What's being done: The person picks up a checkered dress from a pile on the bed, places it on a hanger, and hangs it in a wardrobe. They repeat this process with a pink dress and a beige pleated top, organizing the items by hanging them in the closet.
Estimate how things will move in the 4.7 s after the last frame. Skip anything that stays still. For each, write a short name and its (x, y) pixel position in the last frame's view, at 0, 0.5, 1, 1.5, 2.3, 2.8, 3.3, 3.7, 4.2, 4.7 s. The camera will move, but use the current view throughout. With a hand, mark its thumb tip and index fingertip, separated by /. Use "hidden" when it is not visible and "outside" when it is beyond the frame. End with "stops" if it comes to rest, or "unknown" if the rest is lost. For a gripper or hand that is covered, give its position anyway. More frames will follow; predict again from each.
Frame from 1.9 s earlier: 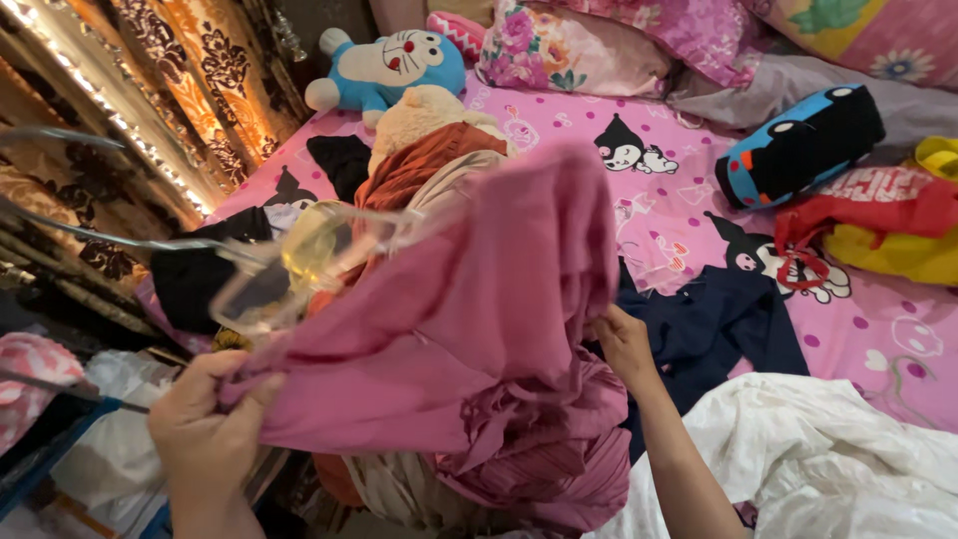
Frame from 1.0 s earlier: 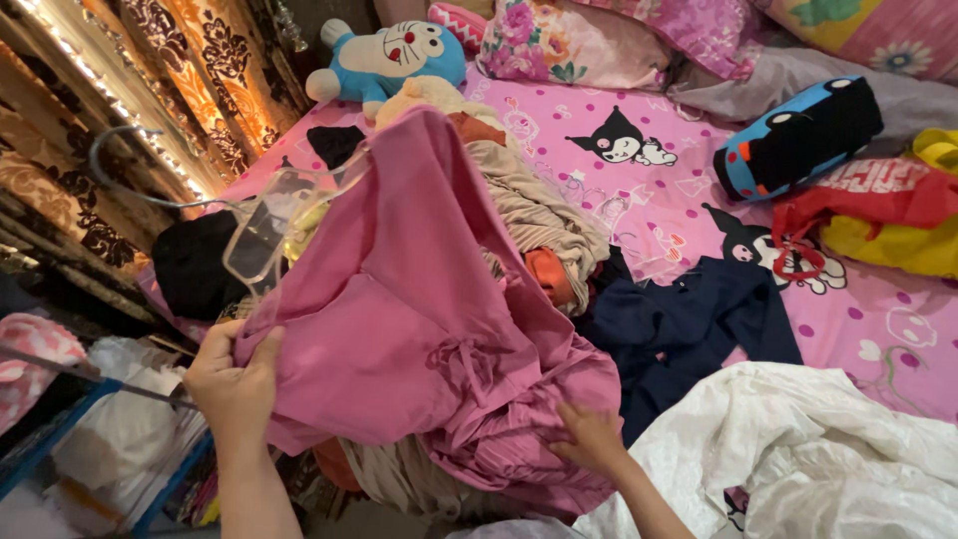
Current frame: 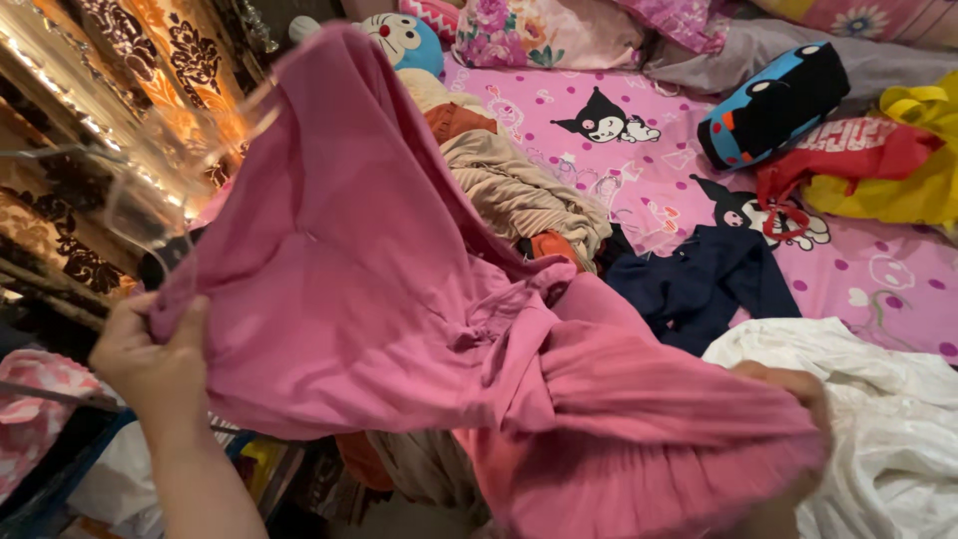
pink dress: (464, 314) (445, 307) (446, 298) (452, 282) (469, 319) (474, 318) (490, 290) (509, 295) (485, 261) (473, 265)
clear plastic hanger with metal hook: (172, 180) (314, 146) (326, 167) (318, 172) (322, 174) (324, 163) (372, 91) (449, 142) (423, 95) (414, 140)
left hand: (202, 305)/(180, 308) (292, 248)/(268, 246) (310, 257)/(293, 256) (304, 258)/(287, 259) (311, 261)/(293, 262) (308, 250)/(291, 252) (328, 187)/(306, 184) (416, 191)/(404, 187) (381, 144)/(369, 138) (487, 298)/(485, 275)
right hand: (764, 385)/(758, 360) (535, 346)/(538, 303) (554, 448)/(540, 424) (791, 309)/(774, 290) (580, 433)/(575, 379) (624, 414)/(608, 390) (657, 454)/(642, 419) (577, 426)/(573, 399) (514, 306)/(515, 279) (513, 267)/(512, 269)

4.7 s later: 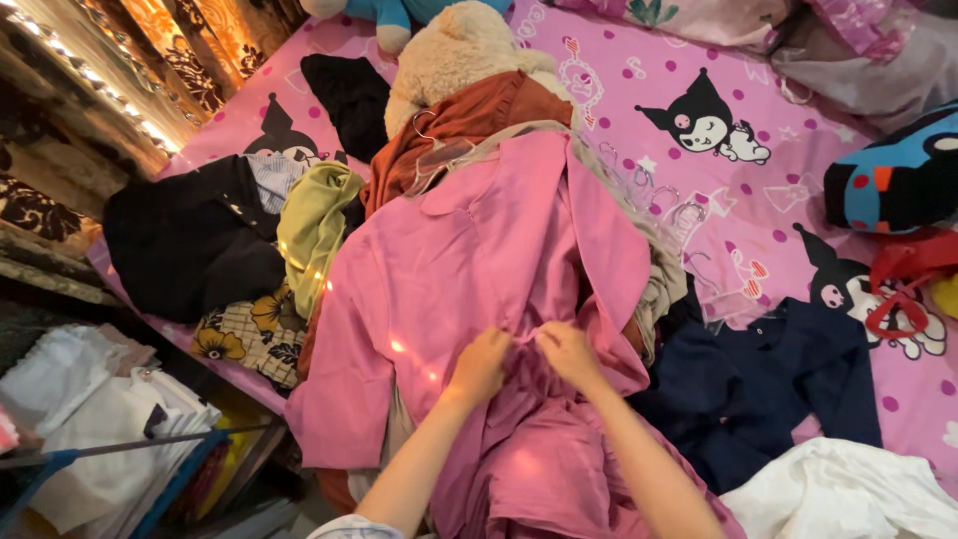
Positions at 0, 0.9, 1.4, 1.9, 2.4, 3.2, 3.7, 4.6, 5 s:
pink dress: (494, 322) (494, 329) (504, 330) (501, 335) (500, 347) (498, 347) (500, 358) stops
left hand: (503, 368)/(506, 339) (490, 363)/(495, 337) (524, 350)/(521, 336) (537, 342)/(530, 338) (450, 359)/(450, 366) (487, 376)/(485, 382) (502, 411)/(507, 414) (507, 399)/(514, 386) (499, 389)/(493, 385)
right hand: (542, 336)/(540, 336) (514, 359)/(514, 353) (601, 356)/(587, 358) (603, 381)/(595, 403) (568, 386)/(570, 376) (578, 379)/(579, 392) (557, 385)/(546, 392) (519, 384)/(509, 376) (513, 408)/(502, 398)

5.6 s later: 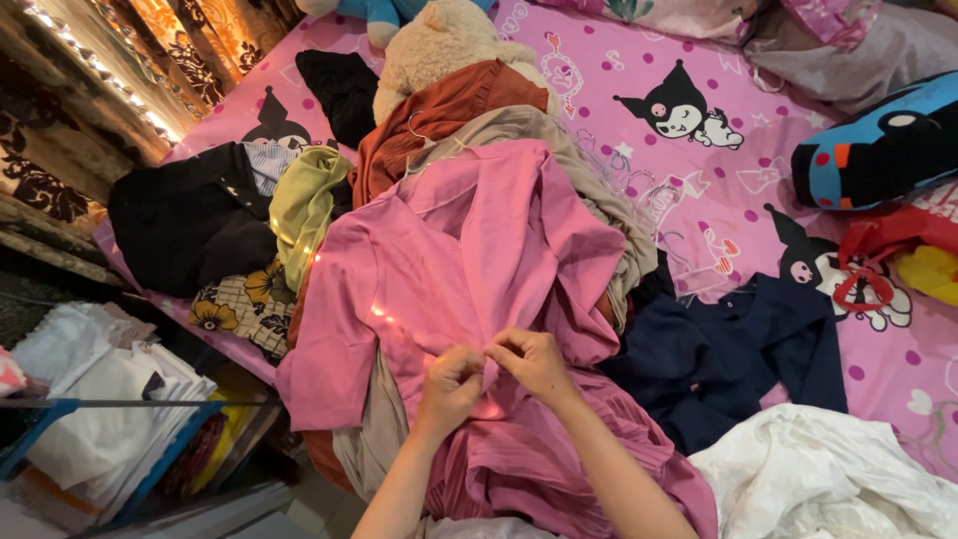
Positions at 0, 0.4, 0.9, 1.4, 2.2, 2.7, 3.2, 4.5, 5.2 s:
left hand: (480, 372)/(483, 370) (484, 357)/(478, 361) (477, 351)/(470, 357) (450, 357)/(446, 364) (463, 358)/(447, 321) (486, 367)/(480, 359) (482, 362)/(478, 368) (464, 351)/(461, 346) (448, 344)/(452, 344)
right hand: (491, 350)/(494, 350) (499, 387)/(499, 370) (500, 367)/(493, 360) (543, 333)/(545, 331) (541, 329)/(538, 331) (541, 331)/(538, 333) (532, 327)/(527, 328) (503, 351)/(498, 344) (508, 323)/(498, 331)

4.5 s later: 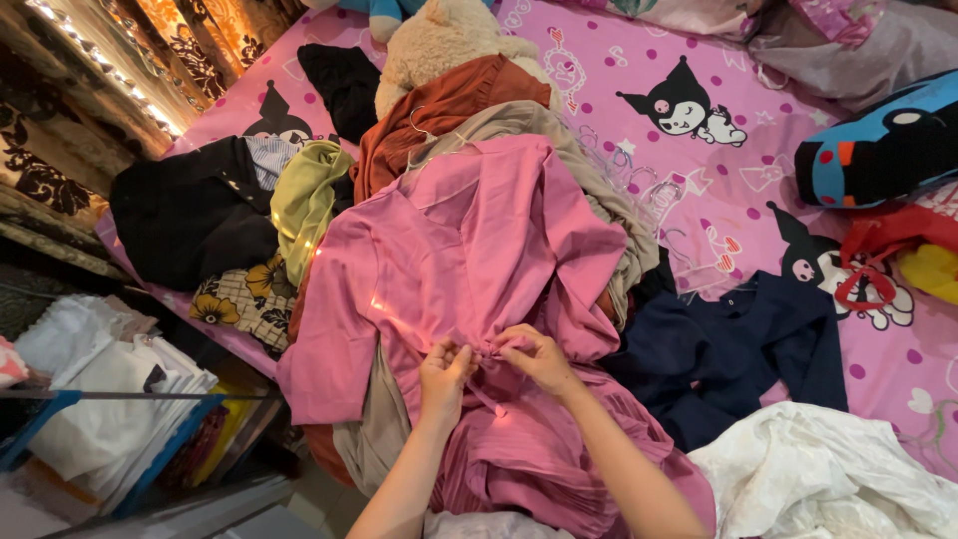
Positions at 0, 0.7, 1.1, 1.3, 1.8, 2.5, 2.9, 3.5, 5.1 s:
pink dress: (484, 326) (482, 326) (484, 329) (483, 331) (482, 331) (482, 328) (487, 332) (504, 369) outside
clear plastic hanger with metal hook: (439, 148) (439, 148) (439, 148) (439, 148) (439, 148) (438, 155) (423, 130) (284, 113) hidden
left hand: (465, 348)/(463, 343) (450, 342)/(454, 341) (467, 365)/(462, 360) (488, 377)/(482, 366) (491, 478)/(490, 472) (394, 223)/(379, 208) (361, 204)/(349, 195) (216, 231)/(188, 232) outside
right hand: (505, 349)/(500, 342) (511, 321)/(500, 328) (529, 377)/(522, 357) (527, 368)/(515, 354) (551, 451)/(544, 441) (552, 419)/(550, 403) (522, 483)/(560, 414) outside/(604, 499) outside

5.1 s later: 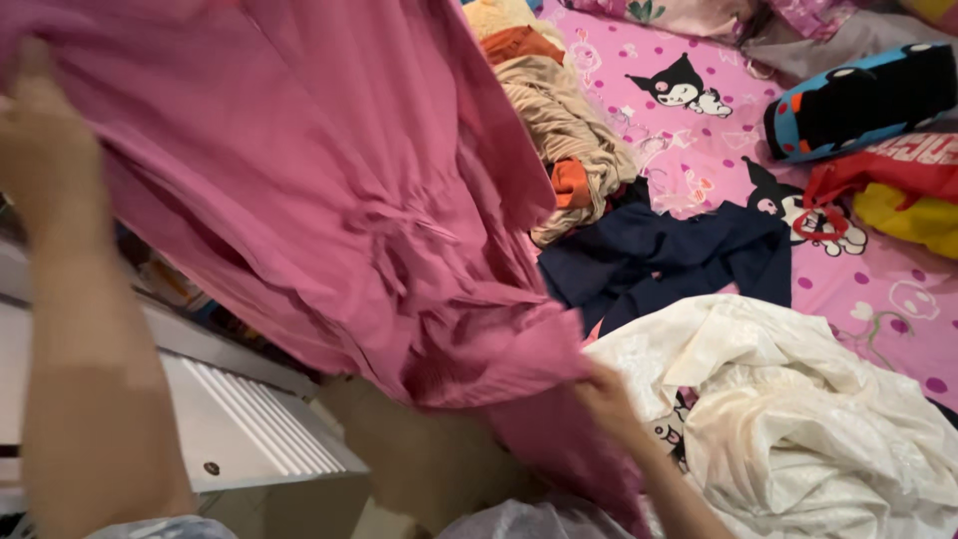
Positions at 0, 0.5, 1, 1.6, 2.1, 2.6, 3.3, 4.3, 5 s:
pink dress: (397, 217) (379, 182) (379, 204) (243, 349) outside outside outside hidden hidden
right hand: (573, 385)/(566, 370) (615, 381)/(609, 373) (612, 384)/(607, 368) (509, 297)/(503, 276) (279, 478)/(256, 458) outside outside outside unknown

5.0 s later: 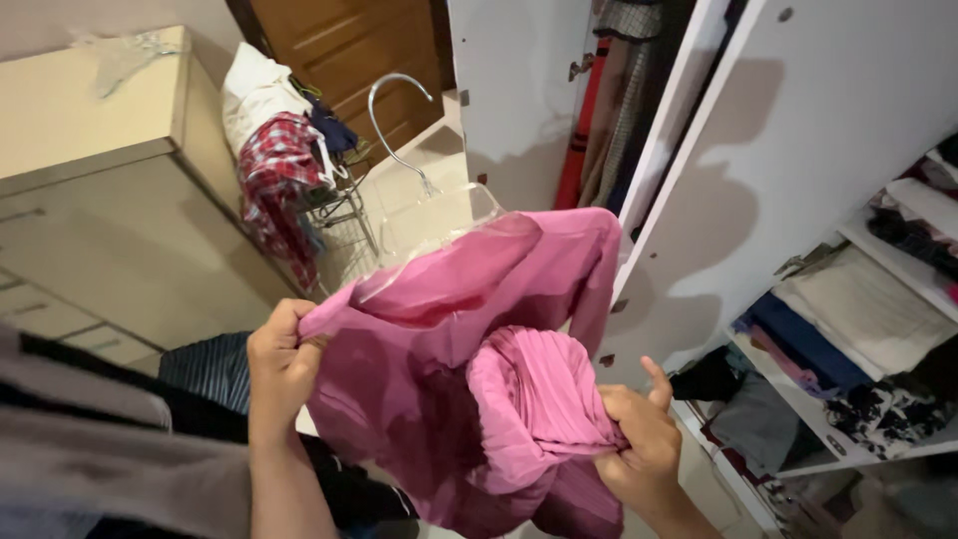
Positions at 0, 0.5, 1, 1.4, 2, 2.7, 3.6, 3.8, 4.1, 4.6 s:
pink dress: (464, 382) (418, 283) (405, 206) (406, 191) (395, 172) (417, 180) (487, 164) (481, 151) (492, 136) (526, 78)
clear plastic hanger with metal hook: (439, 228) (411, 154) (410, 95) (421, 87) (425, 75) (450, 77) (547, 36) (537, 26) outside outside
left hand: (324, 324)/(324, 318) (304, 223)/(303, 218) (305, 166)/(306, 157) (320, 145)/(320, 136) (331, 123)/(328, 115) (356, 130)/(350, 120) (434, 91)/(429, 79) (427, 86)/(428, 73) (442, 69)/(438, 59) outside
right hand: (601, 430)/(594, 406) (517, 325)/(517, 306) (490, 261)/(494, 245) (480, 264)/(478, 238) (469, 252)/(469, 228) (487, 251)/(489, 229) (542, 267)/(551, 235) (539, 256)/(545, 223) (547, 229)/(549, 195) (556, 174)/(554, 136)

